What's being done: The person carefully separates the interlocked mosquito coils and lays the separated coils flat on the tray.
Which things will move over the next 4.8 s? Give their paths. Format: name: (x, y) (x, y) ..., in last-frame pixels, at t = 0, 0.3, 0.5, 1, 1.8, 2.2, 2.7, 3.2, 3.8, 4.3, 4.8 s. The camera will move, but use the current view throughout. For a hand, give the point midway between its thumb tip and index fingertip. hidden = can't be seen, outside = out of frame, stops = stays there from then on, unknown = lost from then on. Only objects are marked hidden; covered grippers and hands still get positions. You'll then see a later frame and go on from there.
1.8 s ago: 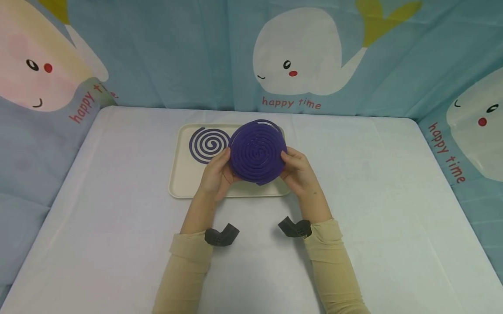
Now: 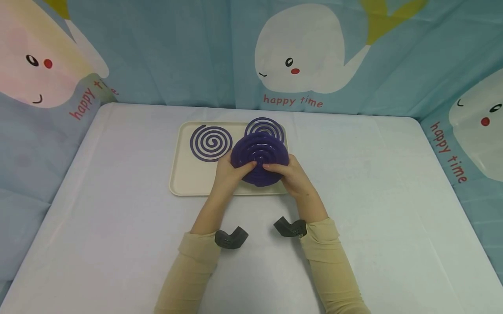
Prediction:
purple spiral mosquito coil: (260, 160) (260, 160) (260, 159) (260, 159) (255, 161) (252, 160) (249, 160) (249, 159) (254, 161) (262, 153) (263, 152)
purple spiral mosquito coil: (260, 160) (260, 160) (260, 159) (260, 159) (255, 161) (252, 160) (249, 160) (249, 159) (254, 161) (262, 153) (263, 152)
left hand: (247, 155) (246, 154) (246, 155) (247, 156) (241, 154) (238, 153) (235, 152) (234, 152) (237, 155) (240, 155) (236, 153)
right hand: (258, 159) (260, 158) (261, 156) (264, 158) (258, 162) (257, 159) (256, 160) (256, 157) (258, 156) (269, 151) (270, 149)

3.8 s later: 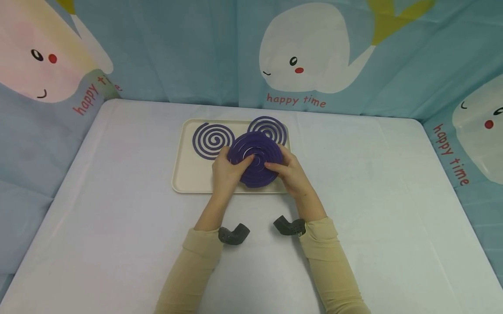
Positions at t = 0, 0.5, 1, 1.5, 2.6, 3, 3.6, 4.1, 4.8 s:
purple spiral mosquito coil: (256, 160) (265, 152) (266, 151) (267, 151) (261, 150) (261, 150) (260, 149) (261, 162) (244, 138)
purple spiral mosquito coil: (256, 160) (265, 152) (266, 151) (267, 151) (261, 150) (261, 150) (260, 149) (261, 162) (244, 139)
left hand: (240, 153) (243, 153) (239, 152) (239, 153) (239, 152) (239, 151) (239, 152) (242, 160) (232, 145)
right hand: (261, 154) (272, 150) (273, 148) (275, 149) (276, 149) (279, 151) (278, 153) (277, 153) (270, 155)

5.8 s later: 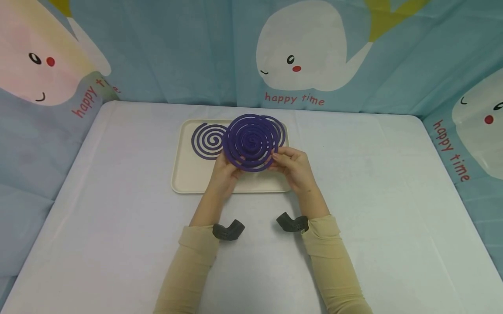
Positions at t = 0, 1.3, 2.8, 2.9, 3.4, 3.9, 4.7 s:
purple spiral mosquito coil: (251, 141) (250, 149) (247, 152) (245, 152) (220, 154) (199, 169) (204, 170)
purple spiral mosquito coil: (251, 143) (251, 151) (251, 152) (255, 151) (265, 149) (267, 163) (268, 169)
left hand: (238, 149) (231, 146) (231, 147) (229, 147) (207, 149) (186, 162) (179, 161)
right hand: (268, 155) (270, 157) (271, 157) (273, 156) (282, 156) (285, 165) (285, 166)

